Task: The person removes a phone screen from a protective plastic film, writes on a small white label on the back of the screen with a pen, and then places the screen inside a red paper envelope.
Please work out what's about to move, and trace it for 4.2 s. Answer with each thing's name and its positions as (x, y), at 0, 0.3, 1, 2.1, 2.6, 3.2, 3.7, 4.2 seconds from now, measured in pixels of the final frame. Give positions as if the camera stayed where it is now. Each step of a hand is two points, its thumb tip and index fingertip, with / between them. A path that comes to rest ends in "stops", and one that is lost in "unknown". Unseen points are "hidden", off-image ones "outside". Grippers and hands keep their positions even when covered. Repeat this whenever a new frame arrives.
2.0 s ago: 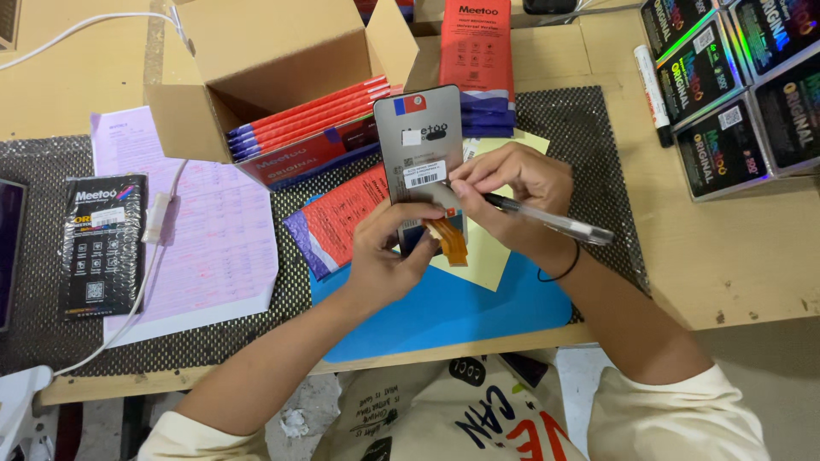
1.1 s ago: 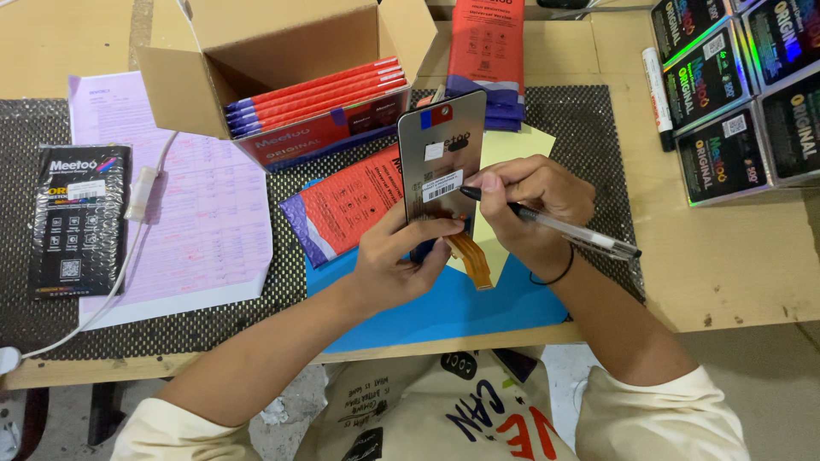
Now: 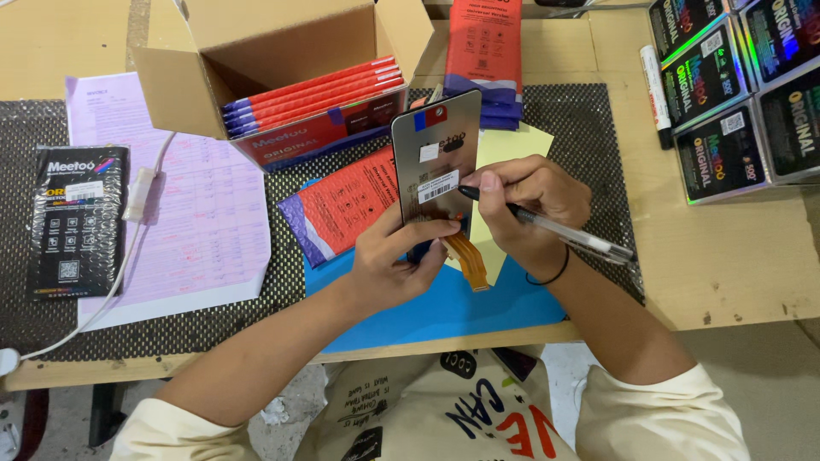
phone screen with barcode label: (437, 172) (432, 172) (427, 158) (442, 166) (510, 101) (510, 83) (426, 132) hidden
black and clear pen: (547, 223) (547, 222) (555, 216) hidden (523, 176) stops
red and purple Meetoo envelope: (345, 206) (345, 206) (345, 206) (345, 206) (351, 193) (386, 185) (379, 182) (414, 170)
left hand: (440, 234)/(458, 229) (438, 235)/(456, 229) (434, 211)/(438, 189) (439, 200)/(414, 129) (426, 215)/(389, 169) (439, 194)/(398, 140) (433, 197)/(392, 131) (385, 170)/(379, 124)
right hand: (482, 172)/(503, 211) (481, 172)/(503, 211) (496, 157)/(503, 191) (466, 155)/(477, 82) (551, 83)/(575, 31) (551, 86)/(590, 51) (454, 145)/(441, 126) (472, 137)/(464, 117)

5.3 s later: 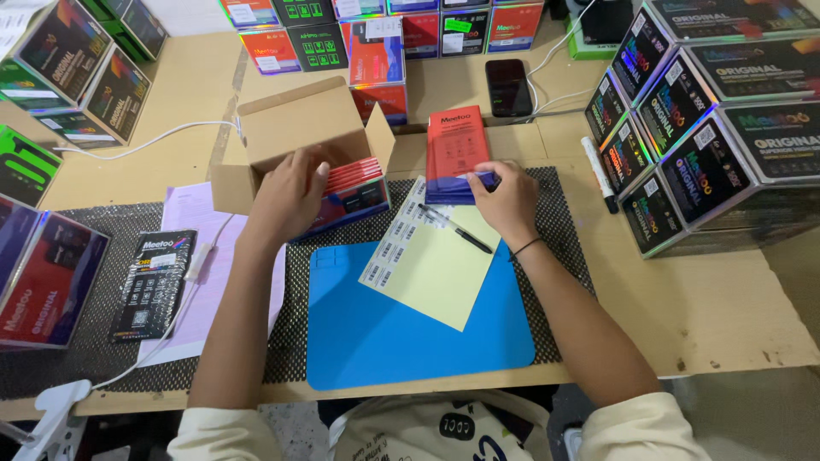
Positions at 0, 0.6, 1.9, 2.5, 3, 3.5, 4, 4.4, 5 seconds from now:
red and purple Meetoo envelope: (457, 150) (497, 101) (390, 221) (367, 260) stops
phone screen with orange flex cable: hidden hidden (449, 181) (451, 208) (416, 204) (416, 201) (408, 196) (385, 181) (389, 182)
left hand: (326, 165)/(321, 153) (374, 220)/(345, 164) (411, 246)/(379, 192) (407, 250)/(413, 215) (406, 246)/(407, 229) (414, 248)/(403, 223) (377, 235)/(399, 223) (369, 217)/(386, 197) (407, 265)/(392, 209)
right hand: (469, 177)/(478, 169) (490, 171)/(497, 180) (482, 171)/(475, 191) (494, 168)/(490, 185) (428, 212)/(447, 161) (419, 216)/(433, 220) (414, 232)/(409, 229) (401, 266)/(401, 263) (411, 244)/(403, 215)

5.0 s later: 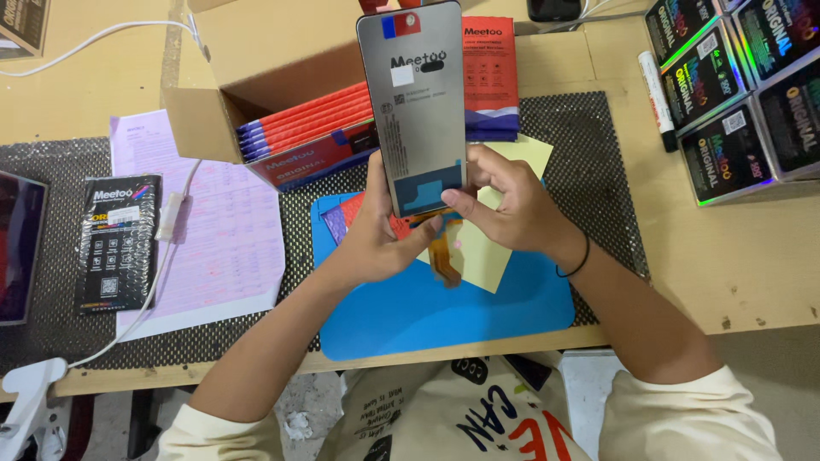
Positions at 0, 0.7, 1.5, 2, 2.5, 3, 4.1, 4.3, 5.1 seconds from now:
phone screen with orange flex cable: (415, 110) (459, 93) (450, 104) (447, 114) (547, 50) (541, 61) (487, 113) (499, 108) (425, 127)
left hand: (438, 221)/(419, 148) (454, 219)/(461, 198) (448, 209)/(471, 218) (463, 229)/(464, 214) (470, 239)/(465, 190) (474, 268)/(485, 261) (469, 281)/(481, 269) (474, 280)/(473, 263) (465, 224)/(466, 231)
right hand: (445, 195)/(434, 157) (469, 178)/(470, 167) (465, 173)/(462, 171) (463, 201)/(462, 194) (533, 119)/(534, 108) (542, 110)/(538, 120) (498, 139)/(505, 144) (510, 133)/(505, 130) (491, 168)/(501, 217)

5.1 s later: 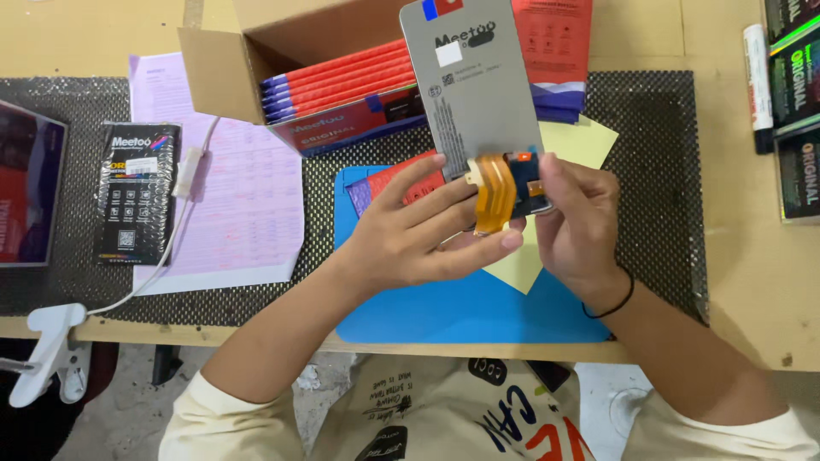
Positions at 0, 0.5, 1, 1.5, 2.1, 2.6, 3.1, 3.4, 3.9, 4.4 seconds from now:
phone screen with orange flex cable: (477, 102) (522, 107) (538, 107) (470, 146) (486, 85) (500, 122) (424, 1) (449, 20) (435, 54) (442, 33)
clear printed protective film: hidden hidden hidden hidden (490, 84) (491, 146) (469, 146) (462, 174) (433, 190) (470, 123)
left hand: (507, 221)/(512, 237) (495, 224)/(493, 229) (504, 250)/(505, 254) (401, 171)/(425, 182) (428, 134)/(399, 86) (482, 197)/(477, 159) (408, 146)/(370, 68) (395, 164)/(374, 87) (374, 176)/(342, 59) (406, 150)/(369, 28)
right hand: (549, 160)/(551, 218) (536, 213)/(510, 206) (534, 233)/(518, 238) (494, 154)/(517, 124) (598, 75)/(596, 71) (472, 187)/(481, 192) (595, 153)/(592, 147) (591, 177)/(597, 166) (547, 213)/(557, 196) (593, 123)/(600, 128)

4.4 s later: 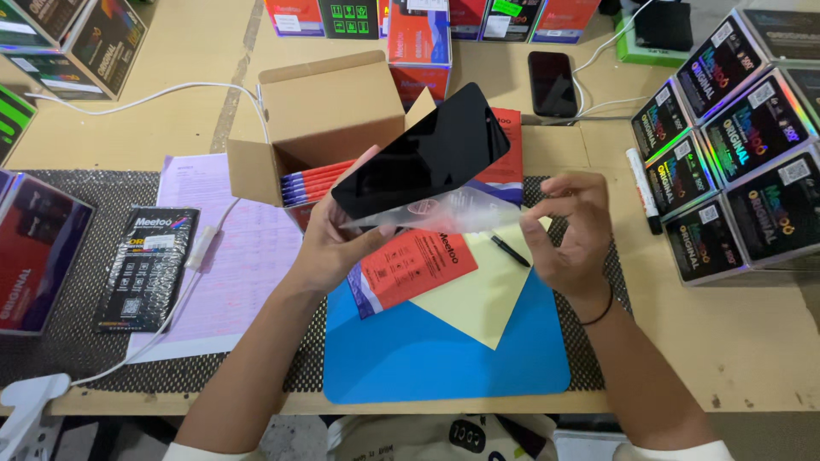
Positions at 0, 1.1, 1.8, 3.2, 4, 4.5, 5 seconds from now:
phone screen with orange flex cable: (422, 155) (430, 163) (462, 248) (454, 239) (443, 189) (455, 189) (462, 203)
clear printed protective film: (442, 211) (435, 250) (466, 242) (465, 214) (443, 189) (456, 189) (462, 203)
left hand: (397, 229)/(373, 150) (384, 250)/(366, 154) (417, 250)/(438, 216) (394, 223)/(409, 231) (379, 206)/(406, 191) (398, 213)/(422, 191) (398, 222)/(424, 203)
right hand: (524, 211)/(531, 215) (522, 240)/(524, 233) (531, 192)/(526, 202) (535, 182)/(536, 195) (534, 179)/(527, 177) (444, 260)/(422, 237) (541, 182)/(523, 151)

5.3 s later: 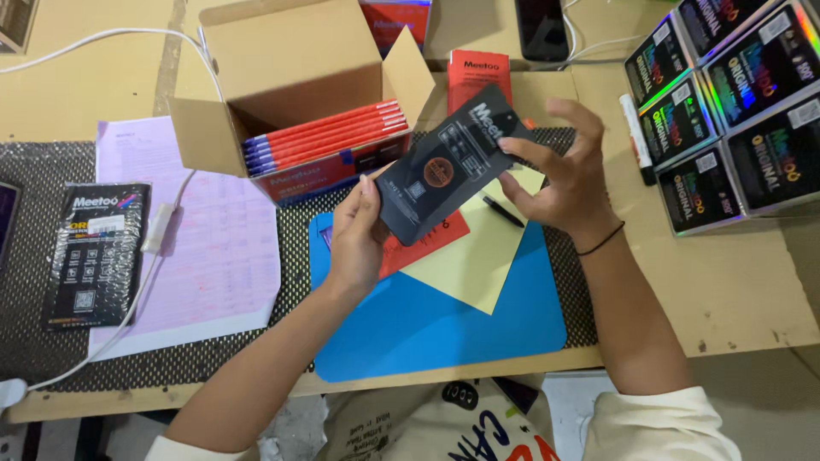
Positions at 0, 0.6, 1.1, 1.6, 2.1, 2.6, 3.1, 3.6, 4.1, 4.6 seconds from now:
phone screen with orange flex cable: (448, 165) (474, 221) (456, 178) (433, 162) (408, 150) (424, 159) (470, 119) (473, 127) (512, 103) (571, 84)
left hand: (367, 178)/(399, 158) (447, 251)/(442, 265) (448, 245)/(450, 191) (431, 223)/(432, 176) (426, 211)/(411, 153) (444, 257)/(429, 176) (444, 230)/(469, 216) (453, 245)/(469, 241) (451, 239)/(459, 239) (442, 242)/(447, 199)
right hand: (503, 169)/(503, 143) (493, 185)/(496, 154) (458, 211)/(472, 155) (482, 201)/(475, 196) (530, 213)/(475, 180) (455, 203)/(445, 198) (487, 186)/(476, 166) (484, 197)/(479, 173) (511, 168)/(505, 153) (579, 115)/(566, 115)

